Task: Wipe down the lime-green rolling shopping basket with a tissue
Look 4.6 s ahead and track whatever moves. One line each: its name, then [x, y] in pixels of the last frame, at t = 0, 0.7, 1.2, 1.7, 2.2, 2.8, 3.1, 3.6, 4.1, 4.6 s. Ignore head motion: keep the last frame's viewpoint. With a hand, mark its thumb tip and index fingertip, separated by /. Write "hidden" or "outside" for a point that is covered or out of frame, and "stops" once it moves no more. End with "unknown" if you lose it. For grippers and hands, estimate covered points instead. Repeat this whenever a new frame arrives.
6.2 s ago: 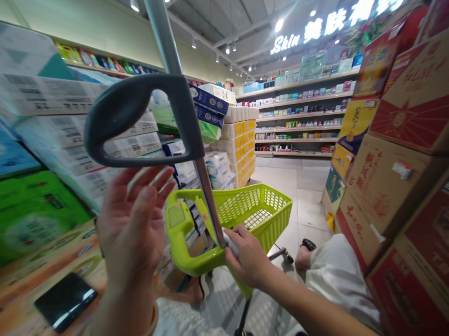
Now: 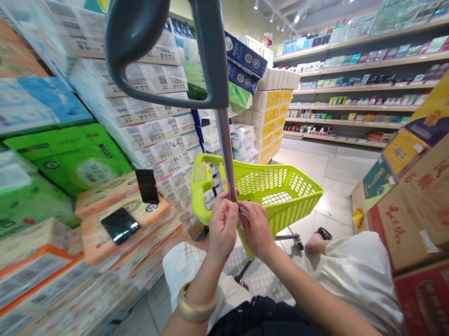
white tissue: [242, 211] [239, 209] [240, 211] [244, 208] [260, 201] [245, 207] [241, 209] [244, 207] [248, 207] [248, 204]
left hand: [236, 204]/[239, 214] [234, 203]/[236, 209] [231, 202]/[232, 204] [238, 204]/[226, 188] [238, 205]/[227, 188] [238, 205]/[227, 188] [238, 206]/[227, 189] [238, 206]/[227, 189] [238, 205]/[229, 186] [239, 206]/[231, 186]
right hand: [243, 216]/[237, 203] [242, 217]/[236, 201] [243, 217]/[238, 200] [246, 215]/[239, 201] [263, 201]/[258, 191] [248, 219]/[241, 203] [246, 219]/[238, 202] [249, 218]/[242, 201] [254, 218]/[245, 203] [252, 211]/[242, 206]

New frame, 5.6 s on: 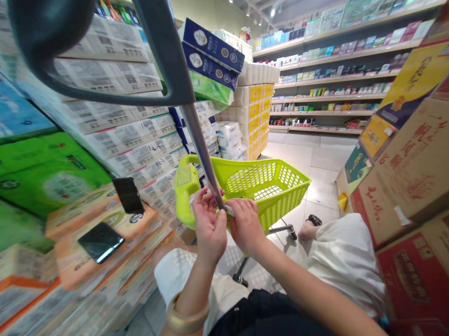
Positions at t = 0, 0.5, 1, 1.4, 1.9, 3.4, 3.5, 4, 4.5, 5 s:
white tissue: [229, 208] [230, 209] [231, 208] [230, 209] [235, 209] [235, 206] [230, 210] [231, 209] [239, 205] [241, 204]
left hand: [225, 208]/[207, 190] [220, 207]/[207, 198] [222, 206]/[220, 208] [231, 211]/[227, 211] [228, 210]/[235, 209] [230, 209]/[224, 211] [228, 208]/[223, 210] [221, 205]/[225, 211] [222, 206]/[225, 213] [223, 206]/[224, 203]
right hand: [237, 218]/[225, 206] [238, 221]/[225, 206] [239, 217]/[227, 206] [232, 214]/[224, 205] [238, 216]/[227, 204] [239, 215]/[230, 204] [234, 216]/[225, 206] [236, 218]/[226, 206] [243, 214]/[233, 204] [244, 211]/[236, 202]

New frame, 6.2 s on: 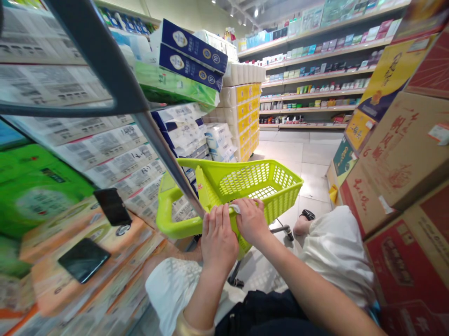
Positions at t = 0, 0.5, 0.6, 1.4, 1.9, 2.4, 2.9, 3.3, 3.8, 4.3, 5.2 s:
white tissue: [235, 208] [238, 209] [229, 211] [237, 209] [236, 210] [235, 210] [235, 211] [245, 208] [246, 208] [246, 207] [236, 209]
left hand: [228, 228]/[227, 205] [221, 228]/[219, 209] [221, 227]/[218, 209] [226, 225]/[222, 208] [227, 224]/[225, 209] [229, 224]/[226, 209] [228, 225]/[225, 209] [229, 226]/[226, 208] [230, 226]/[226, 208] [229, 226]/[226, 208] [224, 222]/[222, 206]
right hand: [239, 212]/[231, 208] [241, 216]/[234, 207] [235, 215]/[227, 208] [241, 216]/[233, 206] [241, 217]/[233, 207] [239, 215]/[231, 207] [240, 215]/[233, 208] [250, 213]/[242, 208] [250, 212]/[243, 208] [250, 213]/[242, 208] [242, 217]/[232, 208]

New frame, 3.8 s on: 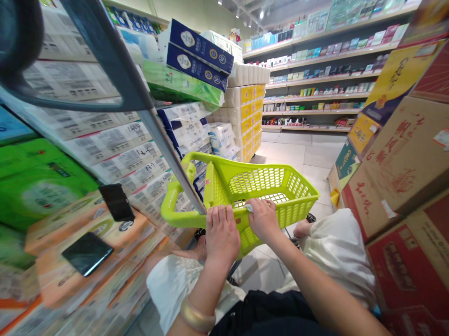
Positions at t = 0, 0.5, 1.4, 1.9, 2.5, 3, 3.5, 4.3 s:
white tissue: [248, 207] [248, 206] [238, 208] [253, 207] [249, 207] [253, 208] [261, 207] [242, 211]
left hand: [232, 224]/[229, 207] [232, 224]/[229, 206] [227, 221]/[225, 204] [229, 219]/[229, 200] [238, 219]/[239, 204] [237, 220]/[237, 205] stops
right hand: [253, 211]/[245, 207] [252, 212]/[245, 207] [244, 216]/[235, 207] [258, 215]/[250, 203] [255, 214]/[247, 203] [258, 214]/[249, 205] [267, 213]/[259, 205] [248, 216]/[238, 208]

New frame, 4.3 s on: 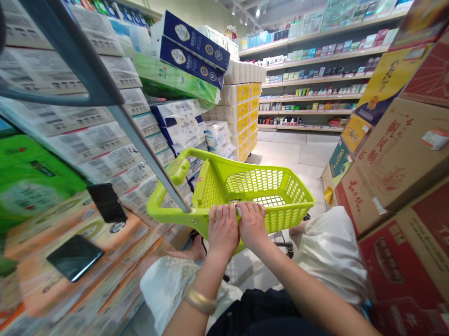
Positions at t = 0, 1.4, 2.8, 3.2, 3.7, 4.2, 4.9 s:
white tissue: [239, 210] [247, 210] [253, 208] [244, 209] [238, 209] [256, 209] [248, 210]
left hand: [234, 220]/[235, 208] [226, 223]/[229, 209] [230, 223]/[231, 207] [228, 223]/[231, 207] [227, 223]/[232, 207] [236, 219]/[239, 201] [243, 223]/[244, 209]
right hand: [244, 215]/[235, 208] [253, 215]/[243, 207] [258, 215]/[249, 207] [249, 215]/[239, 207] [244, 215]/[235, 207] [260, 213]/[252, 205] [253, 212]/[247, 207]

